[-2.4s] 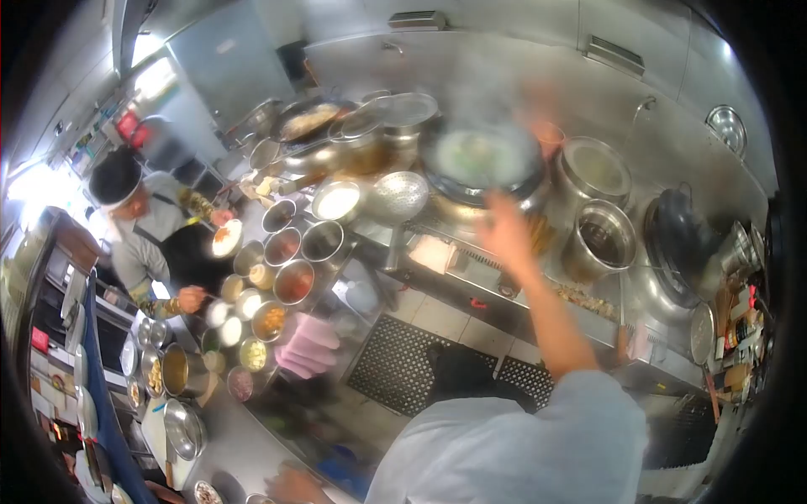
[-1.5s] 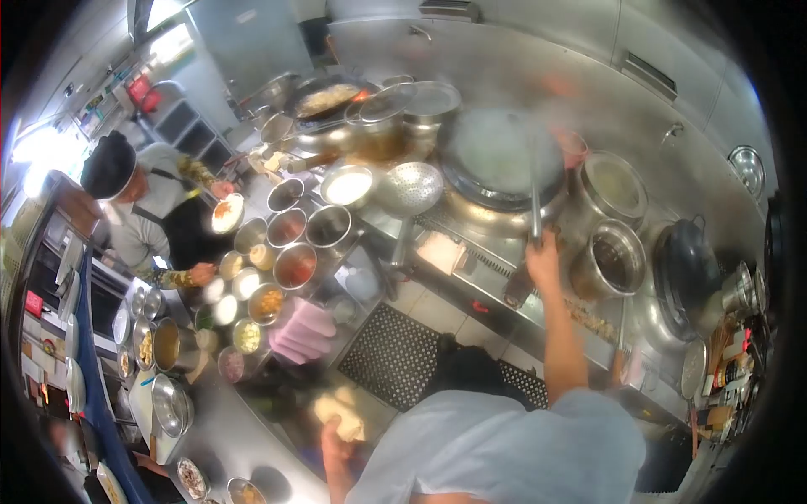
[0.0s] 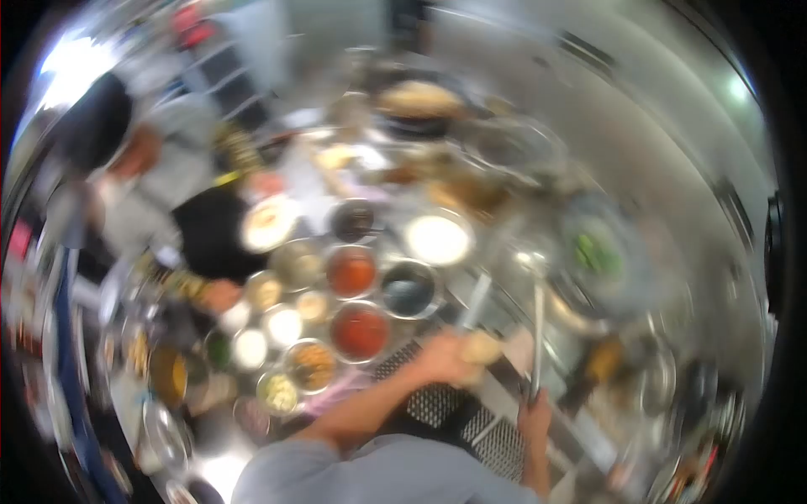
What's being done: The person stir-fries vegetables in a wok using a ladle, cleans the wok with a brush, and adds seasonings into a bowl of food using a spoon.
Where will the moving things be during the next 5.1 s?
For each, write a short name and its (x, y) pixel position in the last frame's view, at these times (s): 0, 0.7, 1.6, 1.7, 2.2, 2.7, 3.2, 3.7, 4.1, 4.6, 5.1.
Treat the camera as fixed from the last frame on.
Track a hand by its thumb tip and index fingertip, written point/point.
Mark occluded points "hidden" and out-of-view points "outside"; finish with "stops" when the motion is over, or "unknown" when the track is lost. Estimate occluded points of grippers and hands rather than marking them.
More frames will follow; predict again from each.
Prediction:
long steel ladle: (538, 321) (580, 329) (627, 312) (628, 308) (619, 319) (631, 359) (622, 329) (624, 326) (622, 327) (629, 329) (635, 331)
beige cloth: (477, 353) (520, 365) (479, 333) (472, 334) (553, 313) (565, 285) (564, 278) (575, 283) (575, 284) (575, 289) (581, 291)
broccoli and mixed vegetables: (595, 253) (595, 253) (595, 253) (588, 254) (596, 263) (570, 252) (584, 251) (597, 251) (595, 253) (592, 247) (600, 252)
left hand: (475, 366)/(475, 338) (521, 380)/(514, 365) (483, 334)/(478, 320) (477, 339)/(471, 316) (557, 296)/(557, 303) (574, 279)/(576, 282) (567, 280)/(568, 280) (581, 282)/(582, 285) (582, 283)/(583, 285) (585, 292)/(578, 285) (596, 282)/(590, 287)
right hand: (528, 405)/(539, 393) (553, 410)/(556, 399) (617, 334)/(616, 334) (617, 335)/(616, 333) (602, 356)/(601, 355) (611, 400)/(608, 398) (601, 367)/(597, 365) (587, 374)/(587, 373) (584, 371)/(587, 371) (611, 344)/(613, 345) (617, 357)/(617, 352)

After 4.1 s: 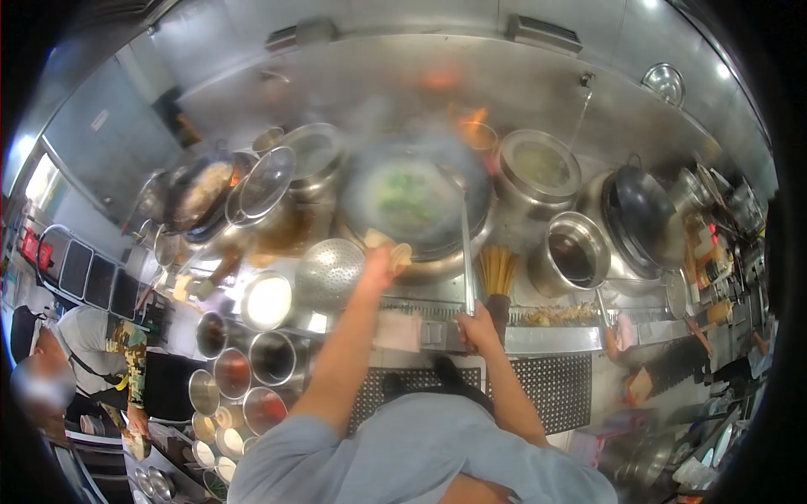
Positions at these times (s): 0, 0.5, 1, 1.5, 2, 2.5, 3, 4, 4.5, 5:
black wok: (414, 199) (417, 195) (407, 200) (418, 205) (412, 237) (412, 238) (385, 220) (412, 206) (412, 195) (412, 195)
long steel ladle: (467, 246) (475, 243) (483, 239) (496, 232) (484, 279) (442, 302) (385, 302) (603, 298) (592, 290) (557, 254)
beige cloth: (388, 249) (400, 248) (395, 253) (402, 270) (390, 318) (379, 343) (375, 342) (384, 274) (383, 300) (378, 398)
broccoli and mixed vegetables: (403, 198) (399, 194) (399, 196) (396, 201) (401, 242) (363, 262) (360, 265) (331, 279) stops
left hand: (393, 243)/(398, 243) (410, 244)/(403, 242) (398, 235)/(402, 241) (414, 267)/(419, 267) (390, 307)/(394, 310) (378, 334)/(387, 335) (369, 328)/(377, 329) (384, 267)/(391, 268) (375, 299)/(385, 300) (379, 394)/(383, 385)
right hand: (458, 315)/(464, 311) (453, 278)/(456, 278) (483, 276)/(482, 270) (504, 328)/(507, 319) (478, 378)/(483, 367) (450, 379)/(451, 366) (396, 353)/(394, 347) (578, 367)/(578, 363) (597, 336)/(592, 334) (579, 321)/(566, 311)

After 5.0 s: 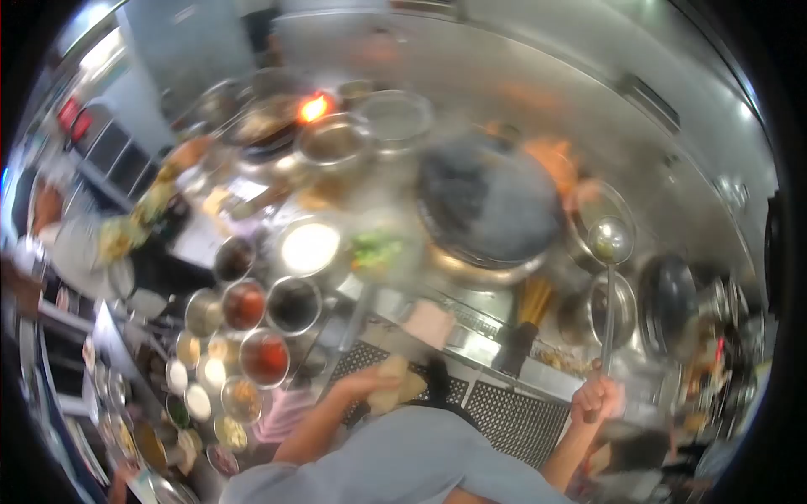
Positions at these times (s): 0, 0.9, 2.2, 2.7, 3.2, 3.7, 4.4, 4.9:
long steel ladle: (610, 309) (330, 279) (199, 353) (223, 339) (389, 260) (542, 233) (336, 281) (337, 287)
beige cloth: (393, 383) (310, 442) outside (359, 488) (379, 474) (363, 448) (318, 454) (324, 464)
left hand: (398, 379)/(401, 371) (309, 432)/(313, 426) (343, 503)/(349, 495) (373, 492)/(372, 484) (392, 477)/(389, 469) (370, 456)/(369, 447) (321, 457)/(327, 454) (331, 461)/(335, 463)
right hand: (605, 374)/(599, 361) (378, 354)/(364, 354) (230, 356)/(229, 358) (252, 347)/(254, 348) (459, 302)/(430, 295) (546, 278)/(542, 267) (368, 347)/(368, 331) (374, 350)/(374, 333)

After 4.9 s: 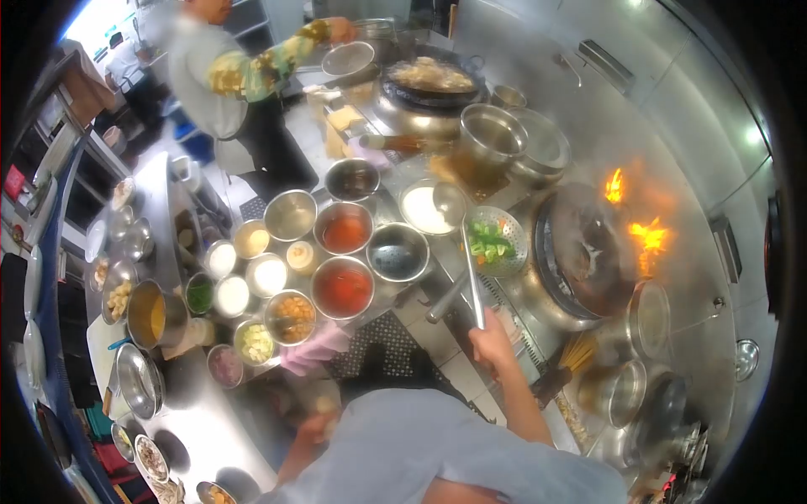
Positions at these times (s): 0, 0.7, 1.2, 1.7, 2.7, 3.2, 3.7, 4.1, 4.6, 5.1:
long steel ladle: (469, 258) (474, 258) (472, 266) (610, 291) (614, 317) (617, 303) (629, 314) (631, 288) (625, 326) (618, 333)
beige cloth: (325, 413) (326, 408) (332, 384) (365, 367) (464, 340) (539, 311) (507, 285) (453, 306) (493, 278) (561, 296)
perforated steel strainer with handle: (494, 242) (494, 242) (494, 242) (494, 242) (494, 242) (573, 213) (564, 183) (549, 247) stops
broccoli and mixed vegetables: (490, 243) (490, 243) (490, 243) (490, 243) (490, 243) (581, 208) (620, 266) (620, 266) (620, 266) (628, 272)
left hand: (335, 414)/(335, 417) (331, 413)/(335, 405) (341, 386)/(342, 389) (369, 361)/(371, 360) (464, 338)/(466, 336) (541, 322)/(539, 301) (511, 293)/(508, 272) (450, 308)/(456, 306) (504, 282)/(500, 277) (570, 289)/(572, 293)
right hand: (476, 329)/(477, 314) (482, 329)/(484, 319) (497, 328)/(480, 313) (602, 353)/(595, 332) (597, 358)/(601, 339) (594, 336)/(595, 328) (606, 344)/(615, 329) (611, 322)/(614, 311) (600, 381)/(614, 360) (610, 392)/(617, 370)

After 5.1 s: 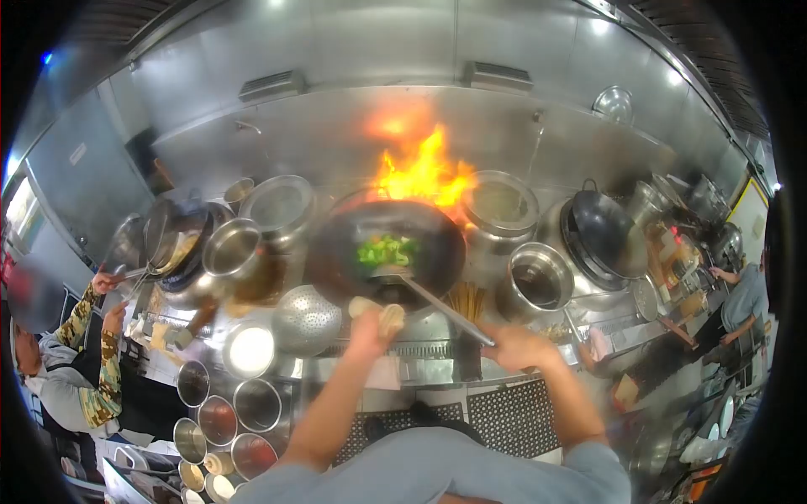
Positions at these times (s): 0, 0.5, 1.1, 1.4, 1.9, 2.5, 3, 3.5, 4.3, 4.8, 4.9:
long steel ladle: (435, 301) (409, 288) (432, 275) (423, 281) (448, 274) (413, 267) (417, 273) (422, 279) (397, 324) (399, 296) (402, 292)
beige cloth: (377, 315) (365, 317) (364, 308) (370, 304) (358, 293) (371, 342) (374, 333) (374, 327) (364, 330) (368, 325) (372, 391)
broccoli and mixed vegetables: (386, 251) (363, 238) (375, 239) (374, 251) (371, 245) (370, 220) (373, 228) (376, 235) (371, 286) (381, 253) (381, 253)
left hand: (377, 303)/(384, 301) (370, 317)/(375, 313) (370, 313)/(374, 310) (373, 304)/(377, 304) (359, 286)/(366, 286) (368, 323)/(375, 322) (378, 319)/(378, 321) (378, 319)/(380, 314) (364, 319)/(374, 319) (368, 328)/(376, 326) (378, 392)/(376, 381)
right hand: (485, 348)/(475, 321) (465, 330)/(459, 311) (484, 323)/(480, 294) (474, 319)/(466, 293) (490, 324)/(485, 296) (467, 315)/(461, 286) (464, 317)/(458, 291) (459, 332)/(458, 309) (427, 330)/(412, 331) (429, 353)/(418, 363) (426, 392)/(423, 387)

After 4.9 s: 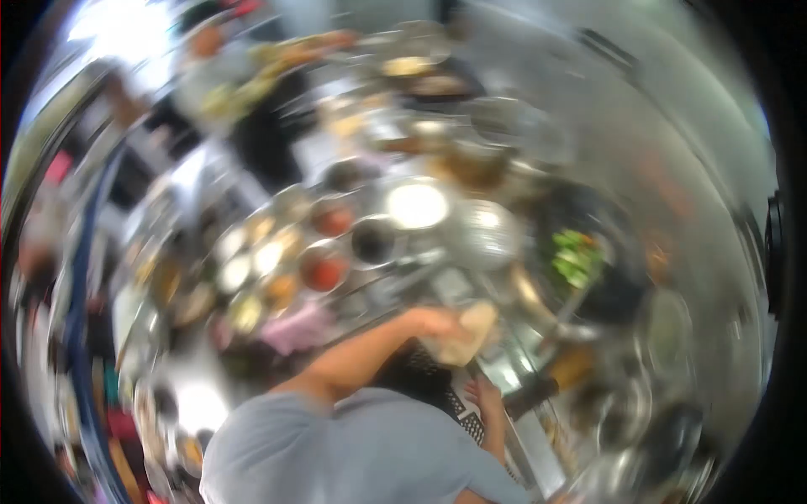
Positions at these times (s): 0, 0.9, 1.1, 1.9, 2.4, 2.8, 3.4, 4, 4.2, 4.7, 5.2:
long steel ladle: (571, 306) (571, 306) (571, 306) (571, 306) (571, 306) (571, 306) hidden hidden hidden hidden (581, 281)
beige cloth: (464, 333) (295, 476) (298, 480) (323, 434) (321, 430) (301, 419) (274, 404) (295, 476) (293, 482) (317, 421) (532, 277)
small steel bowl: hidden (182, 455) (183, 453) (498, 238) hidden hidden hidden (148, 477) outside hidden hidden
orange food pieces: hidden (186, 458) (189, 454) (502, 217) (582, 259) stops
left hand: (469, 338)/(474, 330) (305, 477)/(306, 469) (304, 480)/(302, 471) (300, 417)/(297, 408) (303, 406)/(297, 395) (304, 404)/(297, 391) (287, 412)/(282, 391) (291, 475)/(301, 465) (289, 480)/(298, 469) (314, 417)/(333, 414) (533, 258)/(541, 278)
right hand: (481, 380)/(483, 374) (214, 437)/(202, 433) (207, 442)/(200, 440) (514, 270)/(508, 266) unknown

